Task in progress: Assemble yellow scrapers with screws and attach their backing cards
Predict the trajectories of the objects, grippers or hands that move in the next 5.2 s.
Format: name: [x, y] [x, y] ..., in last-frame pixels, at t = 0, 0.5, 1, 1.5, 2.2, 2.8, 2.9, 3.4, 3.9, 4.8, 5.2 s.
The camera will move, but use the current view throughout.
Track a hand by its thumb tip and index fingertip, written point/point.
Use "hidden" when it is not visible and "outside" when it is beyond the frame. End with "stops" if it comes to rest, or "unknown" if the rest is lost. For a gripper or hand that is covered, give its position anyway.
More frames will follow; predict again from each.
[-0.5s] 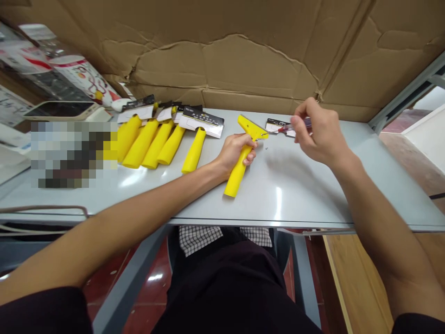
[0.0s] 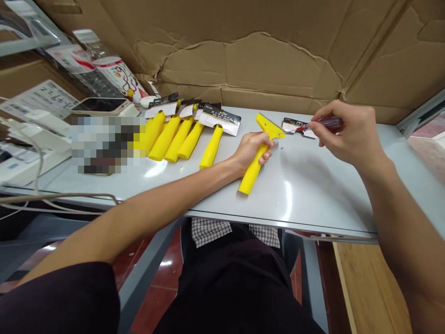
right hand: [308, 120]/[309, 127] [304, 128]/[309, 126] [303, 125]/[307, 123] [308, 120]/[314, 127] [306, 129]/[307, 130] [307, 128]/[310, 130] [307, 133]/[305, 128] [304, 139]/[314, 131] [303, 129]/[314, 123] [306, 124]/[321, 137] [302, 133]/[315, 129]

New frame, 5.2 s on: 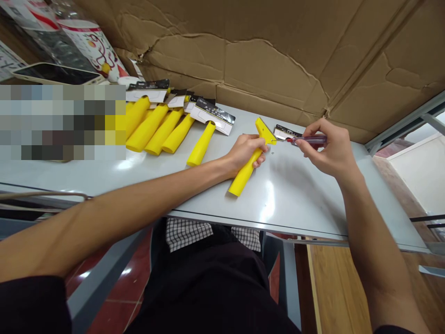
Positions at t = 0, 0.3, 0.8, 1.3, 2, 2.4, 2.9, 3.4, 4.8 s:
purple-handled screwdriver: [302, 141] [304, 139] [299, 142] [298, 141] [296, 142] [294, 153] [301, 150] [302, 155] [302, 155]
right hand: [294, 142]/[306, 141] [304, 129]/[313, 141] [295, 141]/[300, 150] [295, 142]/[298, 145] [296, 140]/[294, 143] [287, 159]/[281, 156] [297, 155]/[294, 153] [294, 143]/[287, 136] [284, 149]/[287, 149]

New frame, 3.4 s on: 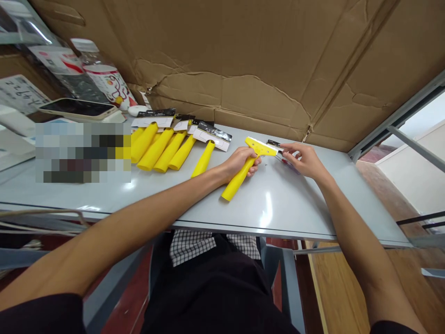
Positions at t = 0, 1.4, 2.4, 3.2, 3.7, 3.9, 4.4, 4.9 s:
yellow scraper: [246, 167] [246, 173] [247, 171] [248, 178] stops
left hand: [258, 158]/[258, 155] [261, 164]/[260, 163] [258, 158]/[255, 156] [260, 165]/[259, 169] stops
right hand: [283, 155]/[278, 149] [275, 161]/[278, 161] [289, 160]/[282, 158] [287, 159]/[278, 160] [286, 159]/[283, 158] [285, 157]/[285, 158] [287, 157]/[282, 164] [288, 154]/[289, 158]

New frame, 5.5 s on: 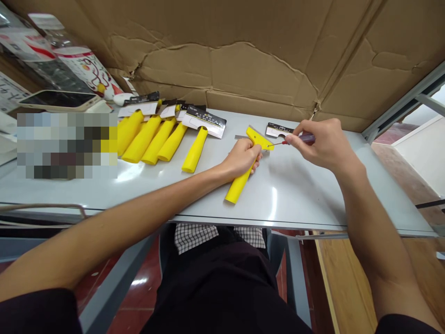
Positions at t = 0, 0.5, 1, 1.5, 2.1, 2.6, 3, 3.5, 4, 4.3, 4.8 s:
yellow scraper: [246, 167] [245, 165] [245, 163] [242, 155] [247, 147] [245, 152] [246, 158] stops
purple-handled screwdriver: [293, 141] [289, 138] [290, 144] [291, 141] [294, 144] [301, 150] stops
small metal screw: [264, 152] [264, 152] [264, 152] [264, 152] [264, 152] [264, 152] [264, 152] [264, 152] [264, 152] [264, 152] [267, 166]
left hand: [260, 152]/[258, 156] [259, 150]/[257, 153] [256, 148]/[256, 151] [252, 131]/[250, 137] [255, 126]/[248, 118] [260, 136]/[258, 134] [263, 150]/[260, 147] [263, 147]/[261, 143] [264, 149]/[262, 144] [267, 149]/[263, 144] [263, 147]/[262, 143]
right hand: [288, 138]/[294, 140] [289, 142]/[288, 137] [289, 146]/[288, 146] [296, 149]/[289, 145] [294, 147]/[291, 143] [273, 152]/[262, 151] [277, 153]/[271, 155] [278, 160]/[272, 154] [280, 161]/[272, 162] [281, 160]/[273, 162] [272, 165]/[270, 167]

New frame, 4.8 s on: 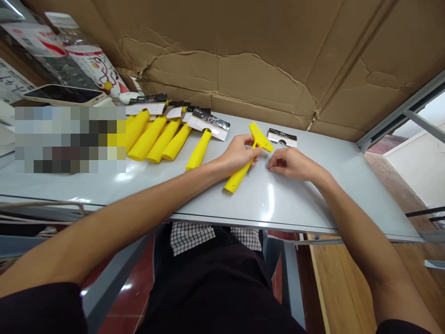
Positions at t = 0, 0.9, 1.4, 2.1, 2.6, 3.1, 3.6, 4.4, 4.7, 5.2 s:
yellow scraper: [248, 160] [251, 160] [252, 160] [248, 156] [250, 153] [247, 150] [243, 140] [249, 148] [249, 152] [255, 164]
small metal screw: [269, 169] hidden hidden hidden hidden hidden [248, 155] [259, 155] [266, 159] [275, 140]
left hand: [264, 151]/[263, 147] [269, 151]/[267, 147] [269, 151]/[266, 146] [265, 149]/[263, 147] [259, 151]/[268, 138] [258, 142]/[268, 131] [253, 126]/[252, 115] [258, 135]/[257, 127] [260, 140]/[258, 130] [264, 147]/[261, 140]
right hand: [272, 169]/[270, 171] [269, 146]/[271, 145] [267, 145]/[272, 145] [272, 148]/[278, 140] [271, 147]/[280, 139] [277, 134]/[280, 135] [266, 153]/[257, 144] [263, 156]/[258, 156] [270, 159]/[264, 163] [274, 139]/[274, 140]

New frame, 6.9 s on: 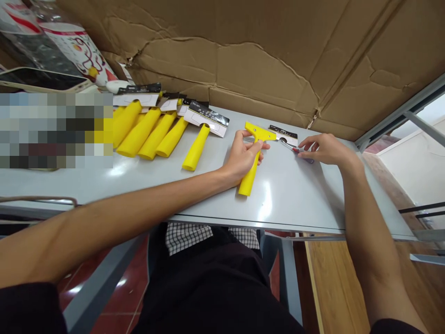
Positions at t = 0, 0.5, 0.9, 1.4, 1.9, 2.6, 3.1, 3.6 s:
purple-handled screwdriver: [300, 153] [295, 143] [287, 142] [287, 141] [295, 133] stops
left hand: [264, 141]/[254, 136] [264, 143]/[256, 138] [265, 145]/[258, 138] [266, 147]/[258, 140] stops
right hand: [298, 156]/[299, 151] [293, 148]/[291, 146] [286, 148]/[281, 145] [287, 143]/[281, 141] [290, 133]/[287, 129] [296, 128]/[292, 130] [286, 139]/[289, 130] [290, 133]/[293, 129]

